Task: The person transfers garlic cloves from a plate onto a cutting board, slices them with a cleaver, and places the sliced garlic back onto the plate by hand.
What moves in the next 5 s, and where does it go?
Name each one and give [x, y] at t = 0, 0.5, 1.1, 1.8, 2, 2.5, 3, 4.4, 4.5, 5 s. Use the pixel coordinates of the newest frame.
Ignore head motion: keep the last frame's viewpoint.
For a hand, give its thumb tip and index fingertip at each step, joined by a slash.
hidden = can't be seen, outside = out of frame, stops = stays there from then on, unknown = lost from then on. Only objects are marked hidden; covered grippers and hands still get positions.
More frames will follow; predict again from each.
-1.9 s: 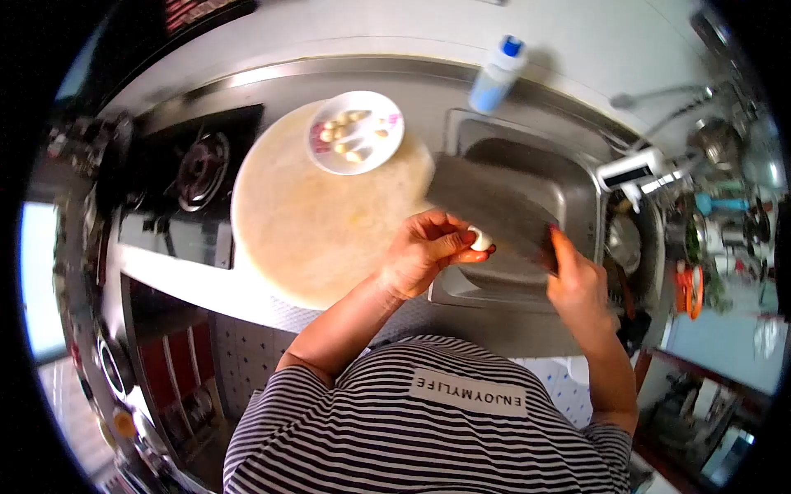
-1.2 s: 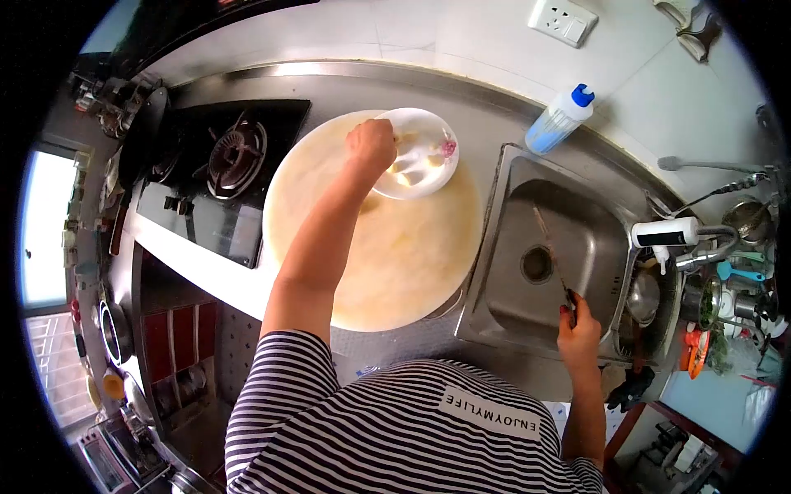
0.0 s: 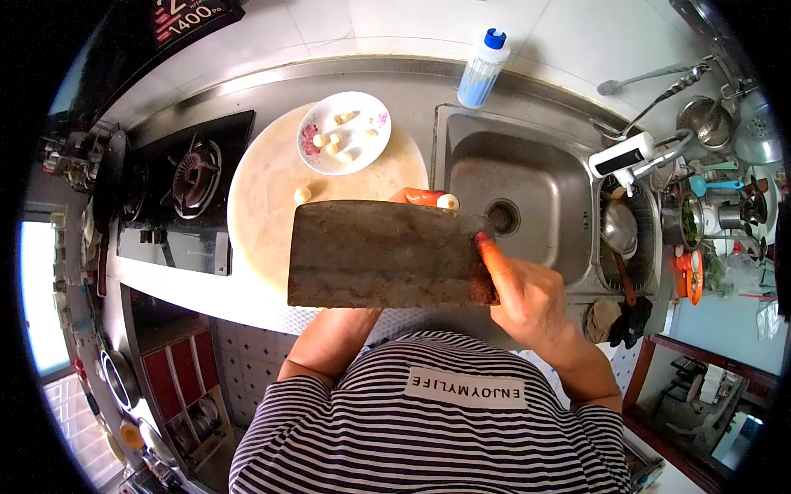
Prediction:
metal cleaver: [391, 254] [398, 261] [507, 192] [501, 188] [477, 185] [382, 249] [391, 259] [450, 189] [409, 211] [386, 245]
peeled garlic clove: [447, 203] [451, 209] [393, 206] [326, 203] stops
peeled garlic clove: hidden hidden hidden [331, 118] [355, 114] [427, 183] [448, 206] hidden hidden hidden
peeled garlic clove: hidden hidden hidden hidden hidden hidden hidden [387, 142] [413, 161] [444, 195]
left hand: [409, 208]/[440, 202] [407, 227]/[440, 213] [388, 215]/[389, 198] [335, 123]/[333, 117] [358, 125]/[353, 119] [410, 198]/[427, 187] [409, 219]/[438, 209] [365, 144]/[378, 133] [379, 164]/[399, 151] [404, 206]/[433, 187]
right hand: [496, 278]/[485, 235] [499, 279]/[487, 238] [532, 248]/[538, 227] [520, 244]/[525, 229] [512, 241]/[515, 219] [498, 276]/[479, 229] [501, 285]/[491, 241] [501, 251]/[508, 216] [496, 265]/[490, 216] [496, 281]/[484, 233]

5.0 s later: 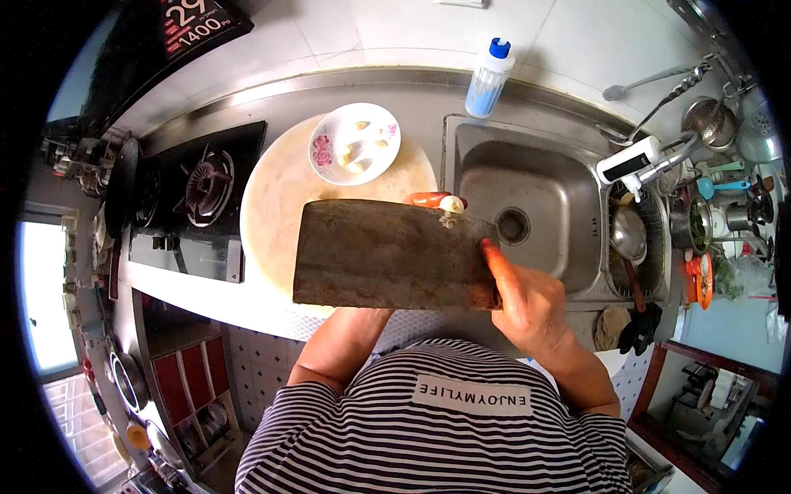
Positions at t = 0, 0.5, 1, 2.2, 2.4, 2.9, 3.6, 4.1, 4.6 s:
metal cleaver: [395, 254] [404, 252] [483, 202] [444, 199] [402, 240] [407, 250] [519, 185] [506, 197] [506, 193]
peeled garlic clove: [451, 205] [452, 209] [440, 219] hidden hidden hidden [368, 226] stops
peeled garlic clove: hidden hidden hidden hidden [435, 185] [449, 203] [449, 208] [401, 211] [369, 213]
left hand: [412, 216]/[441, 198] [411, 213]/[441, 204] [419, 221]/[427, 208] [391, 178]/[392, 157] [400, 187]/[427, 177] [402, 208]/[425, 196] [431, 212]/[442, 195] [368, 211]/[362, 203] [358, 152]/[354, 142]
right hand: [503, 289]/[491, 242] [501, 279]/[492, 242] [533, 262]/[536, 224] [504, 262]/[507, 219] [502, 277]/[493, 228] [507, 279]/[498, 238] [531, 249]/[538, 233] [519, 252]/[524, 242] [519, 248]/[524, 235]

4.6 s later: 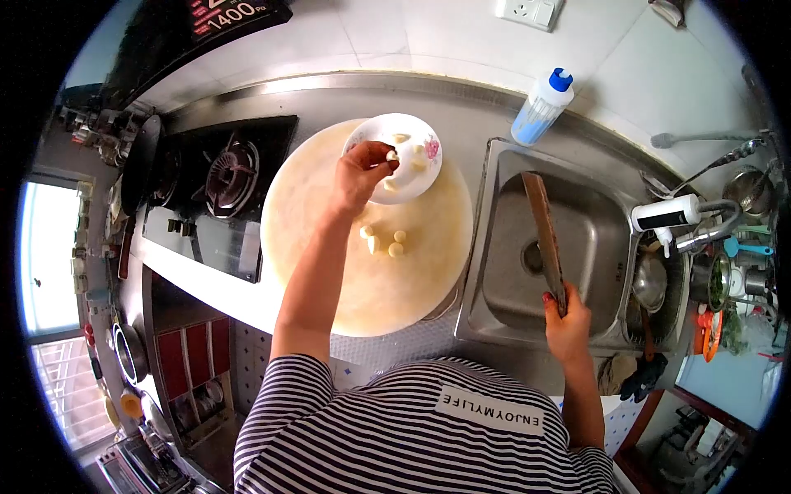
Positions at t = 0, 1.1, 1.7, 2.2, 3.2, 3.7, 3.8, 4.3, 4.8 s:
metal cleaver: [544, 237] [428, 290] [533, 251] [527, 245] [537, 247] [534, 240] [534, 240] [537, 248] [527, 256]
peeled garlic clove: [392, 157] [482, 254] [373, 239] hidden hidden hidden hidden hidden hidden
peeled garlic clove: [391, 184] [391, 184] [391, 184] [392, 181] [379, 229] hidden hidden hidden hidden
peeled garlic clove: [418, 165] [418, 165] [418, 165] [418, 165] [417, 160] [383, 237] stops
peeled garlic clove: [400, 137] [400, 137] [400, 137] [400, 137] [400, 137] [400, 137] [400, 139] [397, 149] [366, 225]
left hand: [395, 169]/[391, 157] [442, 259]/[474, 244] [384, 230]/[381, 222] [386, 184]/[395, 176] [414, 158]/[421, 148] [394, 202]/[396, 191] [400, 157]/[401, 143] [393, 178]/[398, 170] [358, 228]/[367, 222]
right hand: [548, 296]/[554, 283] [524, 329]/[521, 289] [548, 308]/[559, 287] [544, 301]/[553, 282] [548, 303]/[556, 288] [549, 296]/[556, 282] [548, 296]/[556, 281] [551, 303]/[558, 288] [544, 311]/[555, 292]

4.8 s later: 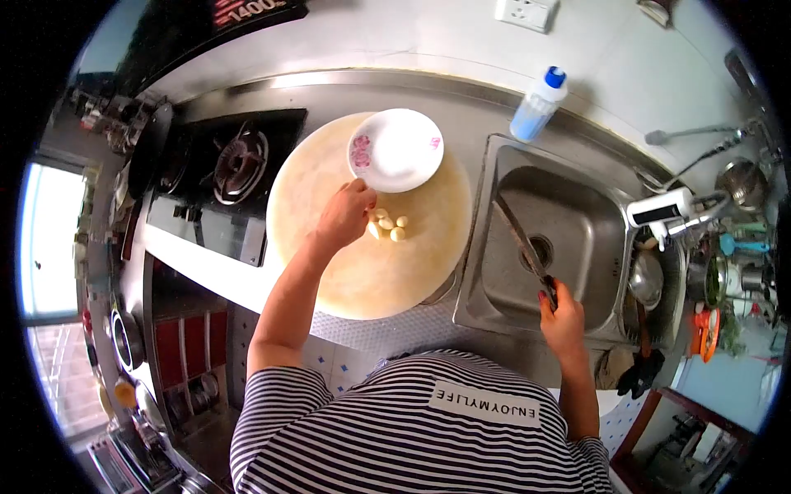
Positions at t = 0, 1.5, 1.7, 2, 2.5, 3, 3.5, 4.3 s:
metal cleaver: [524, 243] [628, 316] [621, 285] [542, 281] [374, 270] [340, 283] [347, 291] [347, 280]
large peeled garlic clove: [345, 203] [345, 203] [345, 203] [345, 203] [335, 271] [337, 279] stops
left hand: [362, 213]/[371, 207] [570, 290]/[564, 284] [508, 263]/[524, 251] [341, 218]/[341, 198] [335, 278]/[329, 266] [337, 290]/[332, 279] stops
right hand: [541, 298]/[551, 279] [612, 367]/[623, 359] [601, 345]/[612, 336] [539, 345]/[549, 335] [393, 328]/[407, 315] [379, 323]/[387, 306] [388, 325]/[389, 306] [390, 310]/[387, 296]

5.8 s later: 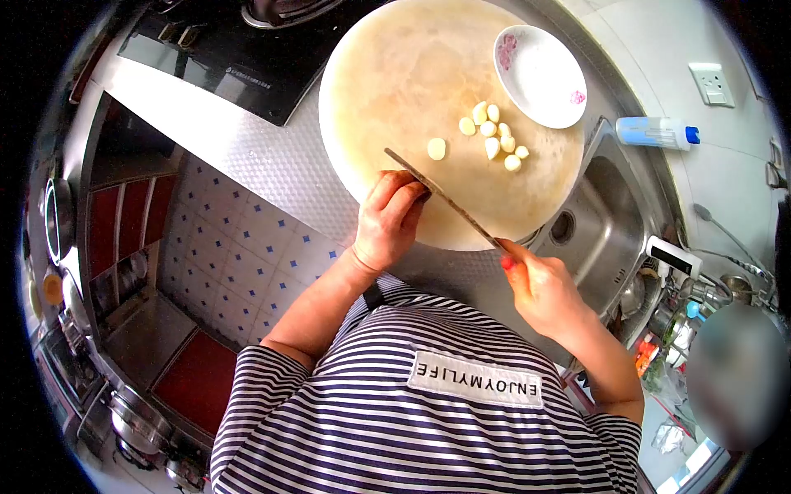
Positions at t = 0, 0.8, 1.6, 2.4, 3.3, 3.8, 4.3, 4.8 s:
metal cleaver: [442, 198] [447, 199] [440, 191] [451, 196] [449, 185] [542, 188] [531, 172] [552, 189]
left hand: [420, 198]/[424, 186] [418, 197]/[423, 187] [417, 198]/[423, 187] [415, 196]/[423, 186] [418, 197]/[427, 184] [473, 115]/[476, 103] [431, 160]/[438, 153] [484, 109]/[486, 100]
right hand: [501, 262]/[497, 244] [508, 261]/[503, 247] [490, 253]/[488, 239] [508, 257]/[501, 246] [499, 238]/[503, 263] [569, 263]/[551, 287] [563, 248]/[543, 280] [577, 268]/[554, 293]

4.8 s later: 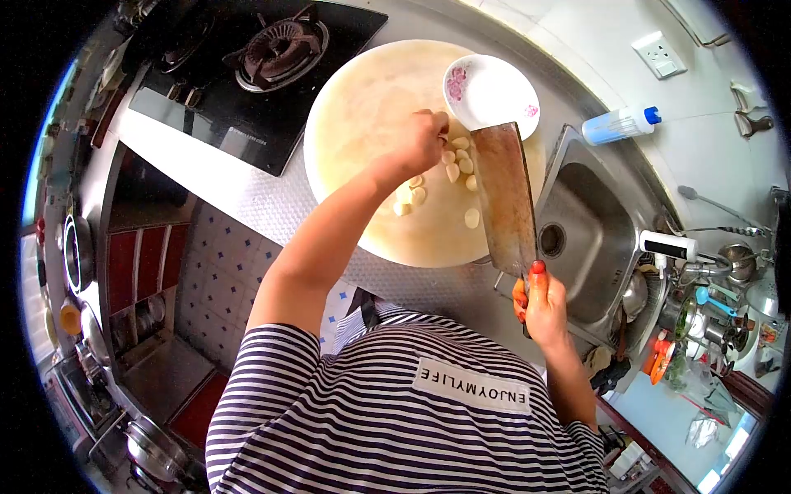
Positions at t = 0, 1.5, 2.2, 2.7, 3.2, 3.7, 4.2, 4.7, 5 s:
metal cleaver: [504, 198] [381, 226] [384, 220] [385, 227] [386, 221] [383, 216] stops
left hand: [441, 140]/[443, 132] [359, 228]/[361, 217] stops
right hand: [538, 265]/[524, 294] [438, 275]/[438, 260] [435, 264]/[433, 252] [444, 268]/[443, 254] [446, 264]/[441, 250] [440, 254]/[438, 250] [431, 246]/[440, 256] [441, 247]/[450, 258] [439, 239]/[461, 264]

